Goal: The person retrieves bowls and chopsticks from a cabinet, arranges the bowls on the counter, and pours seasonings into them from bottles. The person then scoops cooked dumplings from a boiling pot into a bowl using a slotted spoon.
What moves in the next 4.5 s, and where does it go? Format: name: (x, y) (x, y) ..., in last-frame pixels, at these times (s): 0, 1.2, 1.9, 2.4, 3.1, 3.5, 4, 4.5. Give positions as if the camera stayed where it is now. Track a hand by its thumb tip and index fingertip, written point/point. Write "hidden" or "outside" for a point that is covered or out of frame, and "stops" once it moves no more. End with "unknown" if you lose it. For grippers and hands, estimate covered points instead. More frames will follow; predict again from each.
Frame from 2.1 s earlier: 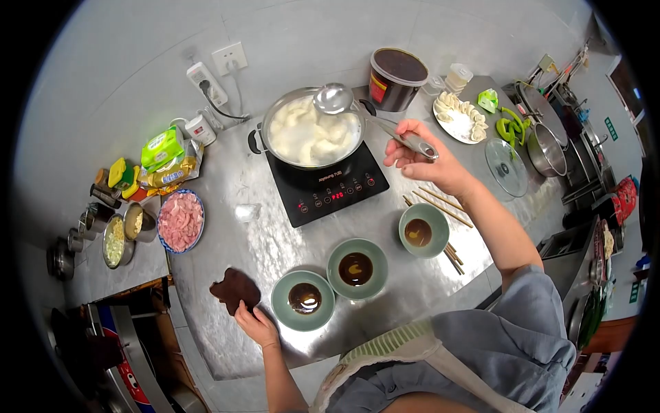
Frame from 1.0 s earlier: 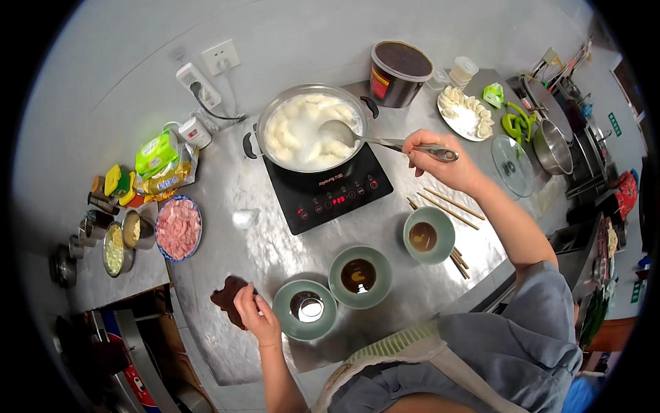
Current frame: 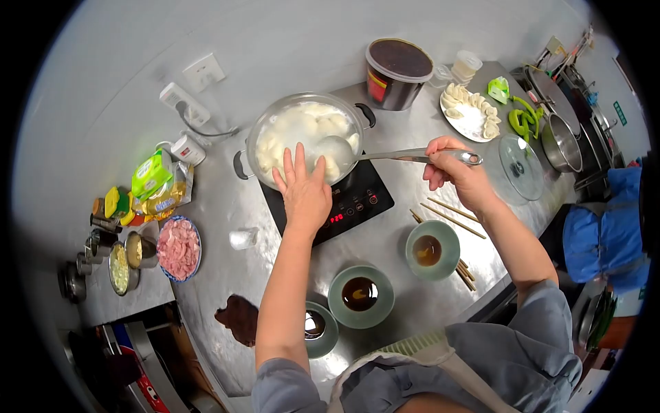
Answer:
long-handled metal ladle: (392, 155) (360, 175) (364, 163) (369, 163) (371, 168) (369, 154) (351, 168) (355, 193)
left hand: (320, 183)/(324, 161) (270, 210)/(262, 191) (270, 214)/(257, 193) (296, 195)/(294, 167) (307, 190)/(310, 165) (260, 252)/(253, 236) (256, 345)/(252, 337) (289, 353)/(308, 355)
right hand: (435, 153)/(429, 154) (406, 216)/(394, 211) (397, 165)/(393, 164) (405, 157)/(401, 158) (405, 187)/(401, 182) (418, 216)/(406, 207) (400, 223)/(386, 218) (397, 234)/(387, 231)

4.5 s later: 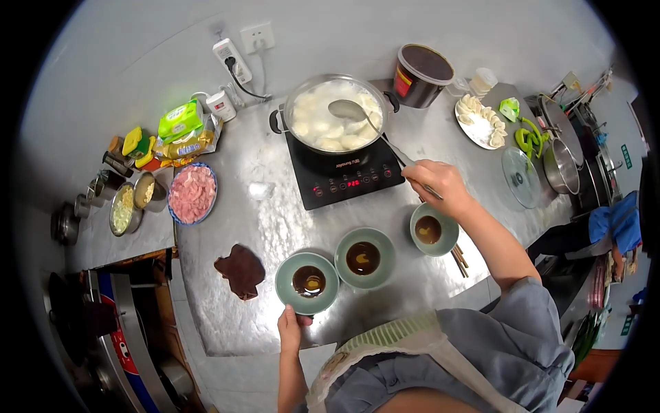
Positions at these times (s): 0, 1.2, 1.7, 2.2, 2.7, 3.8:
long-handled metal ladle: (386, 140) (374, 127) (373, 131) (378, 130) (382, 128) (375, 124)
green ceramic bowl: (306, 283) (303, 255) stops
scoop of boiled dumplings: hidden hidden (324, 127) (329, 123) (331, 113) (326, 114)
left hand: (287, 304)/(304, 312) (285, 292)/(304, 293) (280, 290)/(300, 290) (270, 265)/(271, 255) (307, 149)/(309, 128) (273, 242)/(269, 233)
right hand: (414, 181)/(408, 173) (396, 139)/(392, 135) (398, 132)/(395, 130) (405, 134)/(402, 132) (411, 138)/(408, 135) (403, 141)/(400, 139)

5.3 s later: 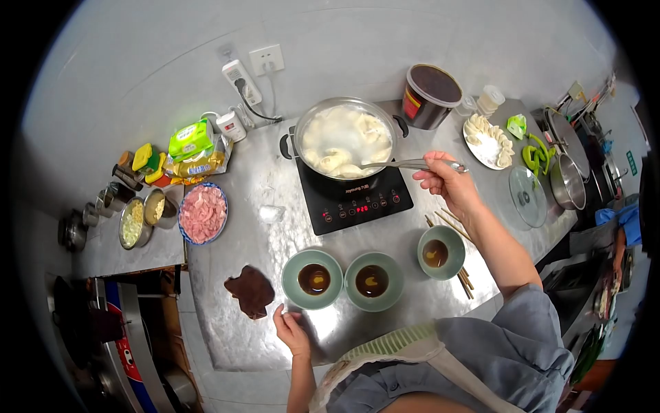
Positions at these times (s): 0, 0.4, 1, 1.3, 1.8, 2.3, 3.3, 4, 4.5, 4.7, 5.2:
long-handled metal ladle: (394, 164) (391, 173) (389, 182) (387, 184) (388, 184) (391, 166) (396, 149) (363, 251) (355, 294) (356, 302) (378, 208)
scoop of boiled dumplings: (334, 160) (335, 161) (338, 164) (338, 164) (339, 164) (338, 162) (344, 148) (308, 242) (317, 272) (320, 273) (315, 268)
left hand: (286, 314)/(283, 305) (289, 311)/(283, 301) (293, 305)/(282, 298) (295, 305)/(284, 298) (298, 301)/(288, 295) (300, 300)/(288, 293) (301, 294)/(289, 287) (293, 310)/(289, 301) (293, 322)/(288, 312) (292, 323)/(287, 313) (294, 319)/(304, 315)
right hand: (430, 158)/(428, 158) (425, 182)/(421, 178) (418, 206)/(416, 200) (416, 212)/(414, 205) (416, 212)/(413, 205) (430, 165)/(427, 165) (434, 143)/(433, 144) (422, 243)/(416, 240) (391, 315)/(388, 310) (400, 332)/(389, 330) (403, 253)/(400, 248)

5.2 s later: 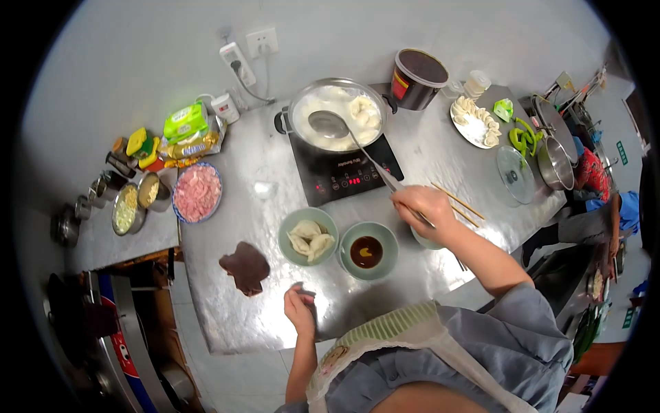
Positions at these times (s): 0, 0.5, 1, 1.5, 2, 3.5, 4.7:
long-handled metal ladle: (372, 163) (361, 132) (368, 124) (365, 128) (374, 130) (405, 119) (391, 120)
left hand: (291, 291)/(301, 287) (287, 287)/(298, 283) (286, 284)/(296, 280) (284, 282)/(294, 278) (286, 278)/(297, 276) (306, 277)/(314, 275) (302, 272)/(310, 270)
right hand: (398, 207)/(395, 200) (373, 150)/(371, 145) (388, 117)/(386, 118) (389, 128)/(386, 127) (399, 124)/(397, 125) (431, 145)/(426, 139) (426, 118)/(424, 118)

